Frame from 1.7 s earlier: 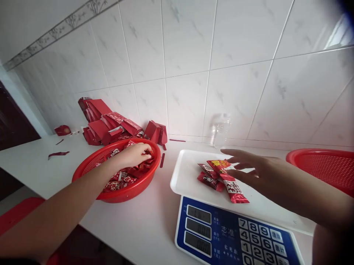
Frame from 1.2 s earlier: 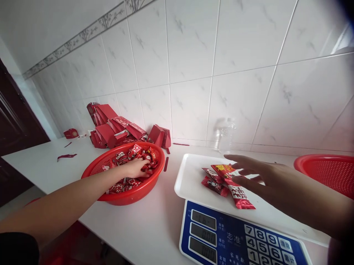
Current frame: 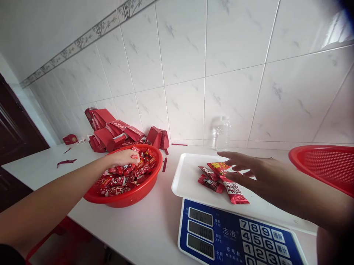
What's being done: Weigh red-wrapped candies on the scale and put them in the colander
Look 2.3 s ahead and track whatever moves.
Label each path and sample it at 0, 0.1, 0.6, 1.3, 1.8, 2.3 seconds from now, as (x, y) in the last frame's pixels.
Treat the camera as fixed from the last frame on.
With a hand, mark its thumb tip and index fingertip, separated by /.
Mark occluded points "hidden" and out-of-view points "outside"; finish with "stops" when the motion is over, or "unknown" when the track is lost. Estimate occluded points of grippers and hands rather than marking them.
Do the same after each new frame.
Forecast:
small red candy packet: hidden hidden hidden (224, 156) (260, 182) (260, 182)
few red-wrapped candies: (136, 155) (139, 156) (150, 161) (197, 170) (211, 167) hidden
left hand: (142, 162)/(136, 163) (144, 159)/(139, 161) (153, 160)/(148, 162) (214, 150)/(212, 158) (216, 147)/(219, 152) (252, 189)/(243, 169)
right hand: (226, 170)/(217, 155) (226, 171)/(217, 155) (228, 171)/(218, 155) (235, 159)/(224, 161) (247, 153)/(238, 145) (248, 153)/(237, 142)

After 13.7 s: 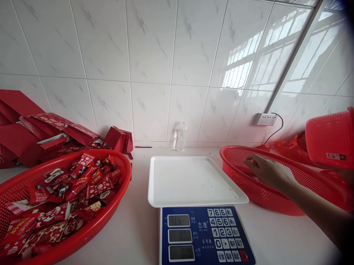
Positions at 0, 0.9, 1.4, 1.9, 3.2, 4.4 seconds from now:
right hand: (245, 160)/(246, 162) (192, 204)/(181, 197) (218, 175)/(206, 167) (221, 174)/(207, 166) (238, 167)/(220, 161) (244, 157)/(227, 152)

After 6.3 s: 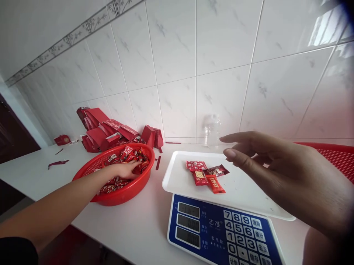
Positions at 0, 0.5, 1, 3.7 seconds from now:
right hand: (224, 150)/(219, 146) (215, 152)/(214, 148) (211, 153)/(213, 149) (227, 150)/(217, 144)

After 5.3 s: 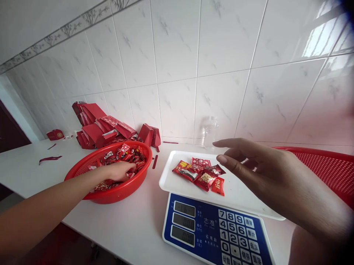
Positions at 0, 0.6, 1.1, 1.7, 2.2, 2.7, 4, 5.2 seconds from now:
handful of red and dark candies: hidden hidden hidden hidden (127, 167) (154, 150) (154, 137) (160, 142)
right hand: (218, 155)/(212, 149) (216, 155)/(210, 150) (216, 156)/(211, 150) (216, 156)/(210, 150) (215, 156)/(209, 150) (209, 157)/(204, 150) (208, 162)/(206, 162) (321, 175)/(302, 169)

